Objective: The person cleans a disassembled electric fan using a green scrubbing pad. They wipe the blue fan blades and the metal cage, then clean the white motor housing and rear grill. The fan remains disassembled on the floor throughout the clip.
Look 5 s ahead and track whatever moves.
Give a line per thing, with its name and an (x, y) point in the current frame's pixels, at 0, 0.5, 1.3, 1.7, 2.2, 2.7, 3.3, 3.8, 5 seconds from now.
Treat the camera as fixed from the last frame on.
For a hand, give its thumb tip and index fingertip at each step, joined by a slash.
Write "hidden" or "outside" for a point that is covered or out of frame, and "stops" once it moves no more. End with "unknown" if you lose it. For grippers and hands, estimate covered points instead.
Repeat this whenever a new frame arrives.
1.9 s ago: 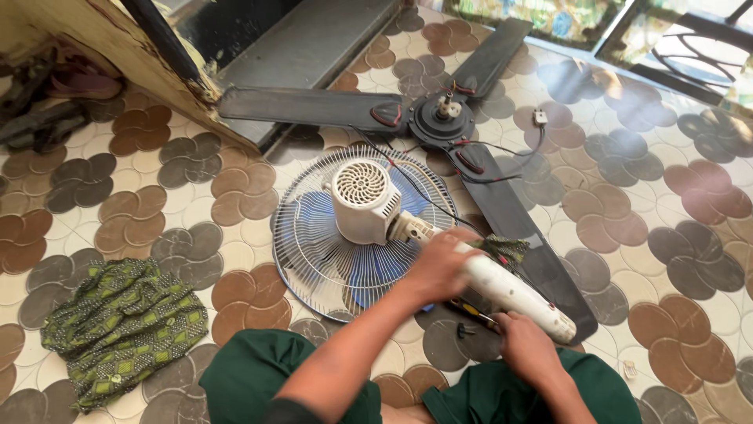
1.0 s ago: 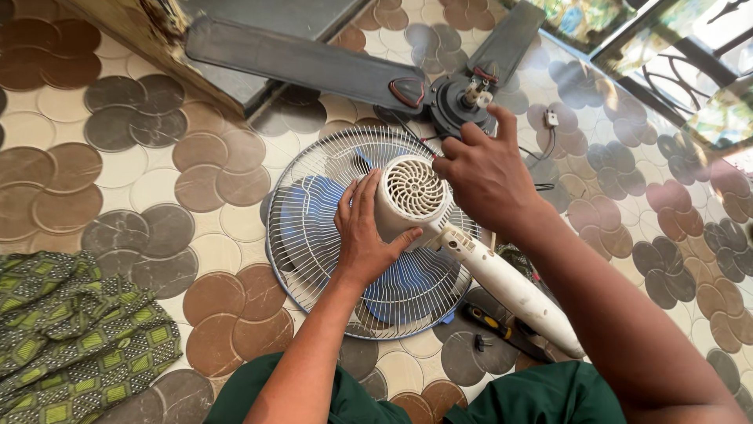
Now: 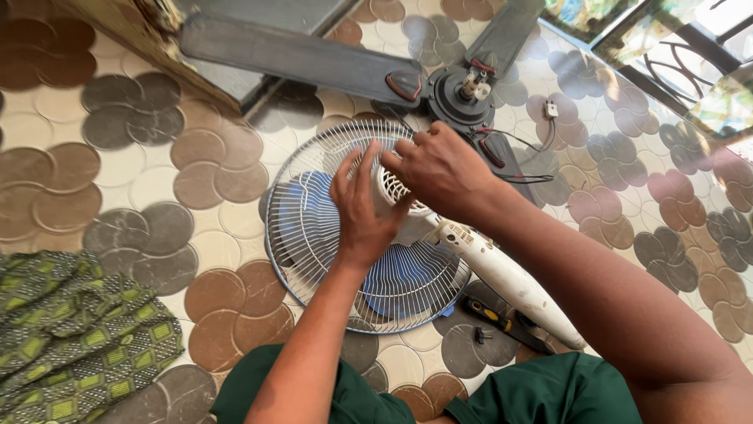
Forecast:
white electric fan with blue blades and wire cage: (386, 226) (391, 223) (403, 231) stops
small green patterned scrubbing cloth: (520, 245) (520, 245) (505, 239) (500, 192) (433, 113) (404, 139) (418, 140) (421, 139) (415, 139)
small thin screwdriver: hidden hidden (403, 150) (417, 144) hidden hidden (424, 115) hidden hidden
left hand: (418, 200)/(374, 148) (406, 162)/(409, 157) (406, 160)/(401, 159) (413, 165)/(409, 164) (397, 164)/(401, 151) (404, 166)/(406, 150) (427, 121)/(422, 114) (420, 144)/(427, 124) (427, 147)/(426, 123)
right hand: (409, 175)/(404, 157) (451, 232)/(459, 225) (516, 253)/(505, 222) (518, 190)/(525, 186) (451, 153)/(457, 88) (439, 123)/(434, 114) (436, 133)/(436, 123) (441, 133)/(439, 123) (434, 148)/(447, 133)

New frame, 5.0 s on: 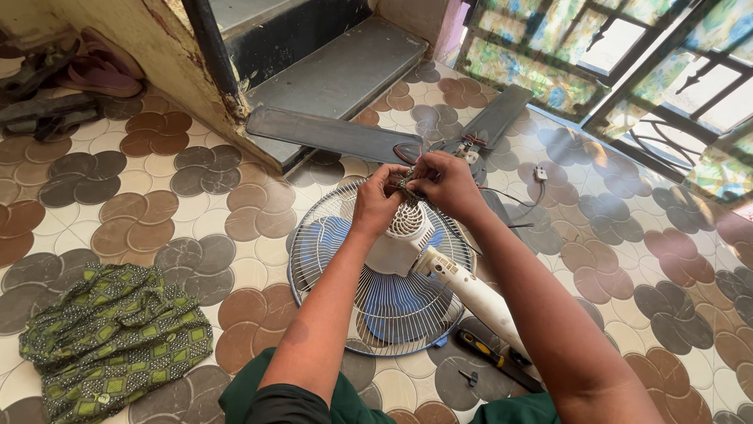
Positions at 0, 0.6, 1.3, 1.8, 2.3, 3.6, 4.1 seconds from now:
small green patterned scrubbing cloth: (404, 187) (417, 179) (481, 235) (454, 229) (445, 223) (463, 220) (442, 226)
small thin screwdriver: hidden hidden (403, 238) (419, 247) (419, 243) (427, 239) (419, 240)
left hand: (407, 190)/(406, 173) (418, 191)/(413, 153) (381, 246)/(388, 238) (403, 257)/(410, 250) stops
right hand: (410, 189)/(419, 179) (423, 179)/(432, 173) (495, 218)/(490, 219) (463, 226)/(455, 211) (439, 228)/(445, 225) (459, 225)/(460, 204) (453, 221)/(444, 210)

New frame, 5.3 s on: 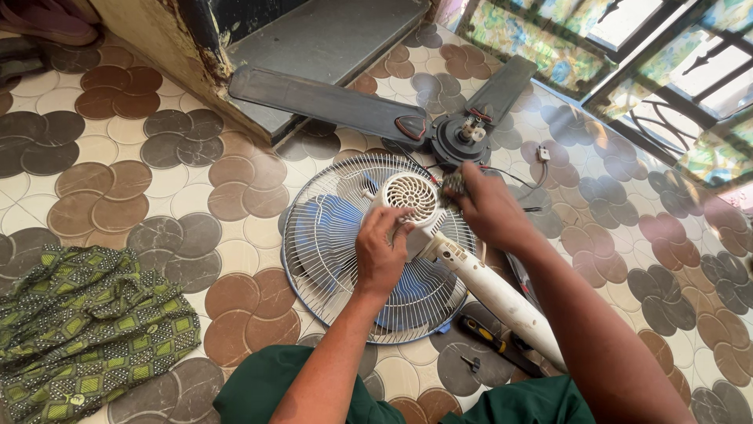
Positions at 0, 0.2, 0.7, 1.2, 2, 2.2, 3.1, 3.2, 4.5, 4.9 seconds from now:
small green patterned scrubbing cloth: (453, 188) (452, 167) (445, 166) (440, 163) (438, 159) (439, 158) (433, 158) (433, 159) hidden hidden
small thin screwdriver: (424, 211) (430, 181) (428, 184) (427, 183) (428, 181) (428, 180) (426, 182) (426, 183) hidden (413, 187)
left hand: (416, 227)/(409, 207) (424, 235)/(379, 188) (421, 223)/(377, 186) (421, 225)/(377, 188) (421, 227)/(376, 189) (421, 227)/(376, 189) (422, 226)/(376, 188) (421, 225)/(376, 188) (414, 224)/(372, 187) (407, 231)/(368, 189)
right hand: (453, 192)/(466, 182) (462, 170)/(470, 156) (454, 173)/(462, 156) (448, 171)/(459, 158) (439, 162)/(458, 157) (442, 165)/(459, 157) (445, 174)/(453, 160) (445, 174)/(452, 162) (415, 198)/(417, 187) (421, 181)/(440, 175)

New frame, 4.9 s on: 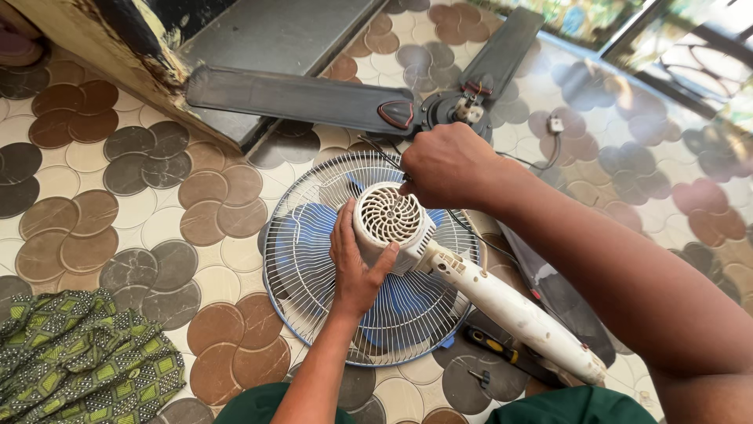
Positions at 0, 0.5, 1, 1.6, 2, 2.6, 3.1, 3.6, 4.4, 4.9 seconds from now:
white electric fan with blue blades and wire cage: (381, 254) (390, 239) (389, 243) (376, 256) (376, 261) (377, 260) (378, 261) (384, 261) (397, 262) (397, 262)
small green patterned scrubbing cloth: hidden hidden hidden (380, 207) (414, 195) (423, 188) (421, 188) (416, 192) (403, 188) (381, 214)
small thin screwdriver: (397, 200) (400, 197) (401, 203) (402, 211) (402, 217) (412, 210) (411, 213) hidden hidden hidden
left hand: (397, 248)/(350, 201) (391, 248)/(343, 201) (393, 248)/(343, 202) (401, 249)/(352, 203) (404, 249)/(352, 203) (404, 249)/(353, 204) (405, 249)/(354, 204) (405, 238)/(363, 191) (396, 201)/(404, 180) (393, 216)/(383, 202)
right hand: (405, 193)/(429, 182) (423, 184)/(423, 179) (412, 218)/(428, 193) (391, 181)/(375, 196) (423, 176)/(413, 174) (426, 189)/(440, 172) (425, 188)/(443, 185) (422, 194)/(423, 175) (413, 190)/(413, 170) (379, 225)/(371, 198)

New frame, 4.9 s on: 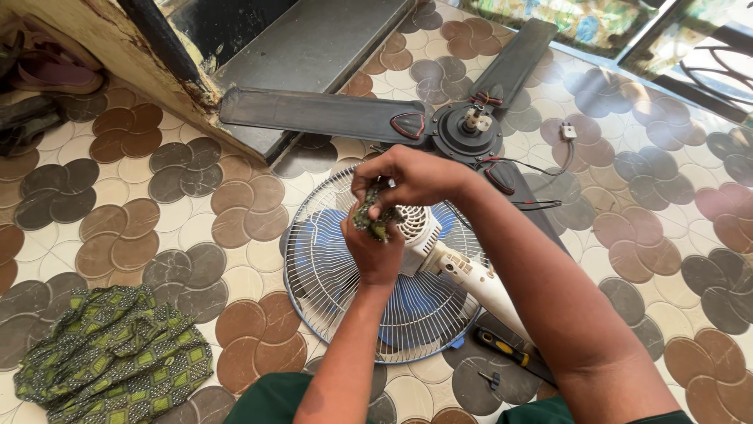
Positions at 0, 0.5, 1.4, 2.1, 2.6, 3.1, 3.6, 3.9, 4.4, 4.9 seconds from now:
white electric fan with blue blades and wire cage: (394, 260) (394, 260) (382, 256) (378, 243) (376, 239) (375, 243) (378, 250) stops
small green patterned scrubbing cloth: (375, 214) (384, 196) (471, 203) (431, 187) (395, 190) (447, 212) (383, 268) (414, 232) (405, 209) (331, 187)
small thin screwdriver: hidden hidden (436, 214) (391, 193) (371, 197) (405, 206) (382, 234) (382, 221) (373, 210) (392, 202)
left hand: (389, 218)/(380, 205) (386, 204)/(383, 197) (407, 258)/(350, 212) (405, 245)/(354, 205) stops
right hand: (370, 222)/(364, 200) (384, 201)/(390, 181) (477, 198)/(488, 198) (437, 187)/(458, 180) (397, 192)/(406, 174) (438, 202)/(444, 207) (391, 276)/(393, 257) (420, 239)/(411, 221) (413, 214)/(405, 203) (344, 187)/(355, 191)

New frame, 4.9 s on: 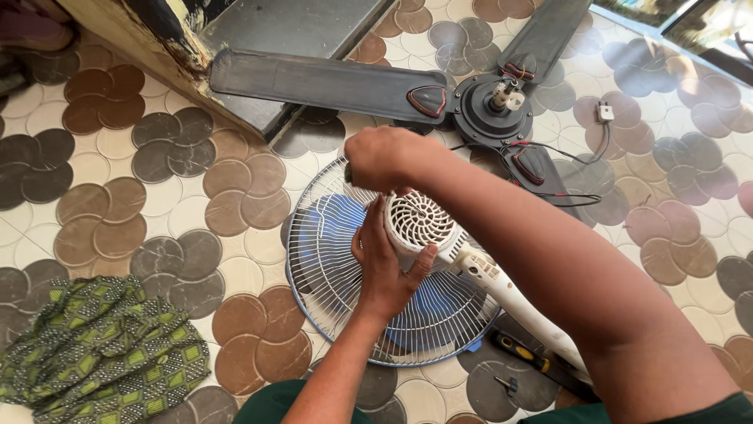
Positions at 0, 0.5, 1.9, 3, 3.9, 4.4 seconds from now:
small green patterned scrubbing cloth: (351, 174) (479, 162) (464, 231) (620, 271) (388, 219) (457, 202)
small thin screwdriver: (436, 207) (456, 197) (442, 219) (581, 282) (624, 368) hidden
left hand: (435, 251)/(380, 199) (437, 253)/(380, 201) (438, 253)/(382, 200) (429, 241)/(377, 190) (352, 224)/(383, 190) (363, 228)/(386, 194)
right hand: (367, 175)/(379, 180) (471, 166)/(468, 161) (465, 234)/(469, 219) (602, 261)/(615, 264) (385, 248)/(381, 233) (457, 196)/(463, 189)

